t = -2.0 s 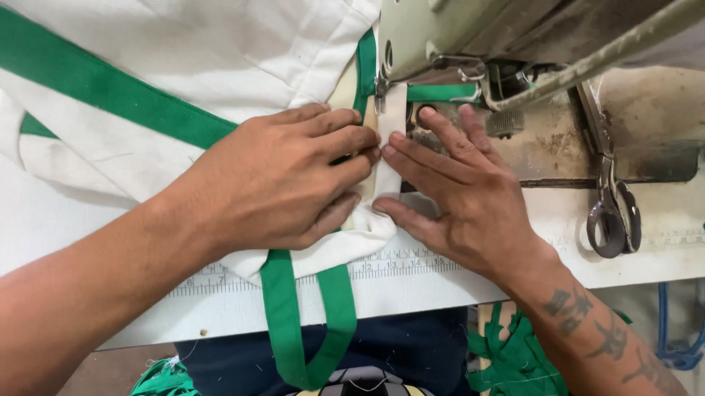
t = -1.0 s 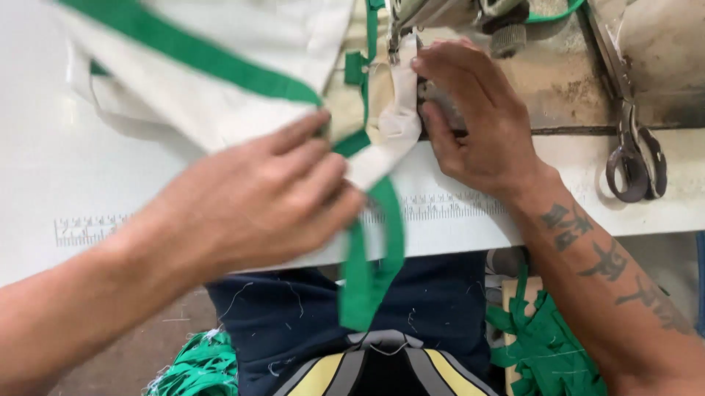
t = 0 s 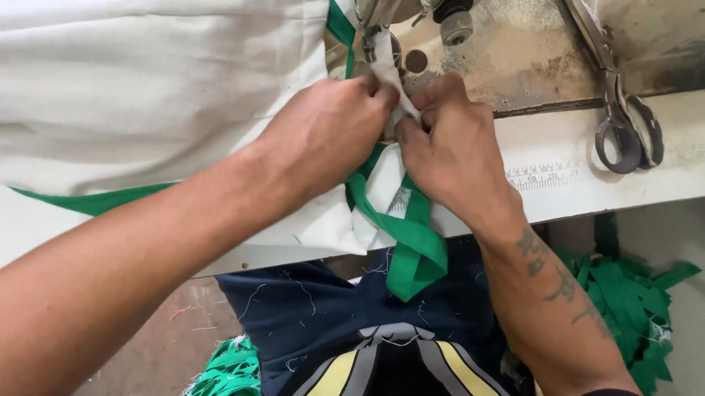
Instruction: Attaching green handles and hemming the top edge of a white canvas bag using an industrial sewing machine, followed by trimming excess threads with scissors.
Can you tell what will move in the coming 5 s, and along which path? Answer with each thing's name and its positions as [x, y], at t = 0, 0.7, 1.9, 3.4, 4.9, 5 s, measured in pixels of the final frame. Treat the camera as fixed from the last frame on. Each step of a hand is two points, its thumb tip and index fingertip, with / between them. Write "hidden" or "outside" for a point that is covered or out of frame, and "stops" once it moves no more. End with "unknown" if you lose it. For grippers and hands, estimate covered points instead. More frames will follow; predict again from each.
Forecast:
white canvas bag with green handles: [187, 105] [180, 89] [173, 98] [200, 141] [216, 146] [236, 179]
left hand: [352, 122]/[374, 118] [345, 137]/[370, 131] [356, 150]/[382, 113] [378, 147]/[350, 116] [361, 286]/[345, 281] [398, 307]/[366, 322]
right hand: [412, 122]/[424, 104] [389, 136]/[414, 100] [393, 167]/[370, 133] [404, 141]/[383, 121] [393, 124]/[371, 111] [389, 166]/[373, 150]

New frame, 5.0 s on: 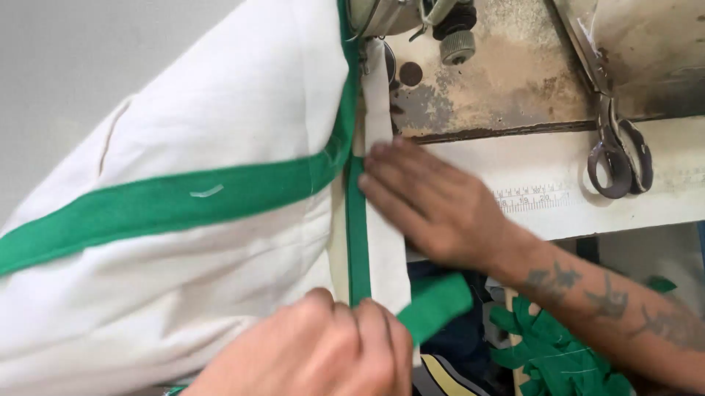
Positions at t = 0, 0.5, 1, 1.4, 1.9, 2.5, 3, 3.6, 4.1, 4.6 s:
white canvas bag with green handles: [209, 198] [218, 191] [207, 189] [216, 197] [212, 188] [206, 174] [204, 172] [206, 155] [224, 174] [222, 188]
left hand: [382, 340]/[347, 354] [348, 190]/[372, 126] [357, 184]/[367, 120] [365, 261]/[369, 212] [416, 229]/[405, 218] [362, 171]/[374, 101] [365, 163]/[366, 97] [377, 260]/[366, 160] [368, 210]/[390, 220] [366, 171]/[378, 106]
right hand: [377, 187]/[361, 170] [403, 212]/[374, 189] [388, 156]/[377, 105] [388, 184]/[384, 90] [380, 184]/[379, 152] [395, 147]/[388, 99] [378, 150]/[373, 92] [379, 119]/[374, 60] [397, 173]/[391, 148] [520, 117]/[499, 97]

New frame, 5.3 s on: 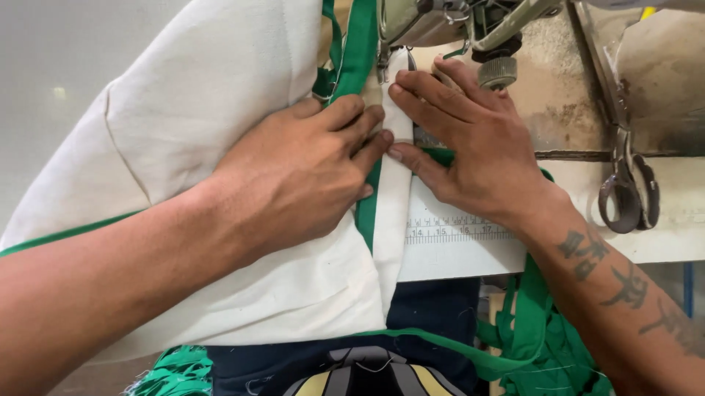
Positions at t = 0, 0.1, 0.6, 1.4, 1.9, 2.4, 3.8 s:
white canvas bag with green handles: [209, 187] [208, 188] [208, 181] [209, 180] [211, 179] [208, 167] [209, 171]
left hand: [364, 176]/[387, 128] [362, 187]/[386, 127] [354, 184]/[386, 130] [352, 182]/[384, 118] [355, 185]/[385, 131] [352, 170]/[384, 109] [357, 166]/[383, 135]
right hand: [396, 148]/[394, 90] [395, 145]/[391, 87] [389, 142]/[388, 92] [391, 143]/[389, 78] [395, 149]/[393, 76] [392, 136]/[391, 61] [387, 169]/[393, 82]

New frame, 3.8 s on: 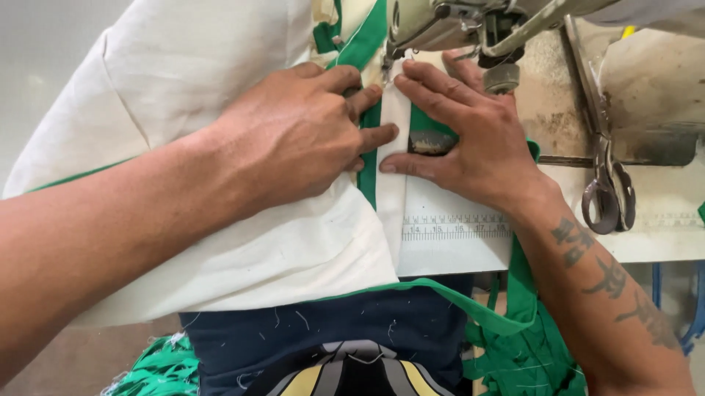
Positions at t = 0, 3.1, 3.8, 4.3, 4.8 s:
white canvas bag with green handles: [215, 160] [79, 194] outside outside outside
large metal scissors: [600, 143] [587, 120] [427, 185] [368, 247] [370, 294]
left hand: [360, 159]/[387, 130] [194, 137]/[265, 62] [158, 201]/[151, 241] [164, 210]/[158, 244] [143, 264]/[128, 319]
right hand: [388, 164]/[398, 79] [559, 92]/[601, 92] [399, 217]/[432, 205] [327, 264]/[363, 254] [306, 305]/[345, 298]

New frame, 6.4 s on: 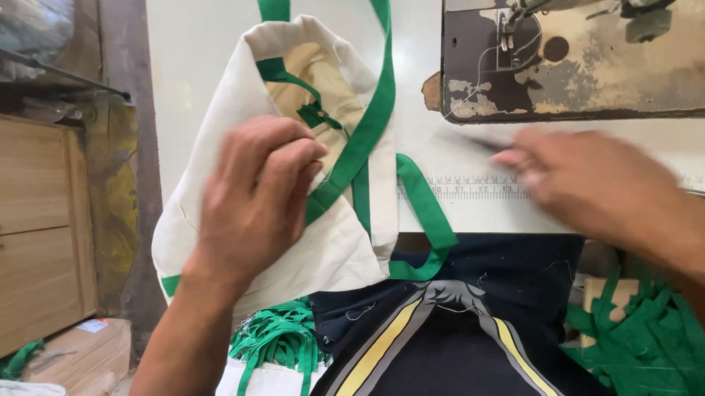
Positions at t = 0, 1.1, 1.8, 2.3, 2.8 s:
white canvas bag with green handles: [286, 181] [291, 250] [286, 283] [355, 356] [397, 308]
large metal scissors: [529, 156] hidden outside stops
left hand: [322, 158]/[310, 144] [210, 156]/[203, 185] [296, 214]/[211, 108] [340, 253]/[351, 145] [391, 250]/[408, 247]
right hand: [512, 166]/[520, 177] [666, 103]/[669, 151] [293, 212]/[340, 177] [572, 293]/[511, 136] unknown

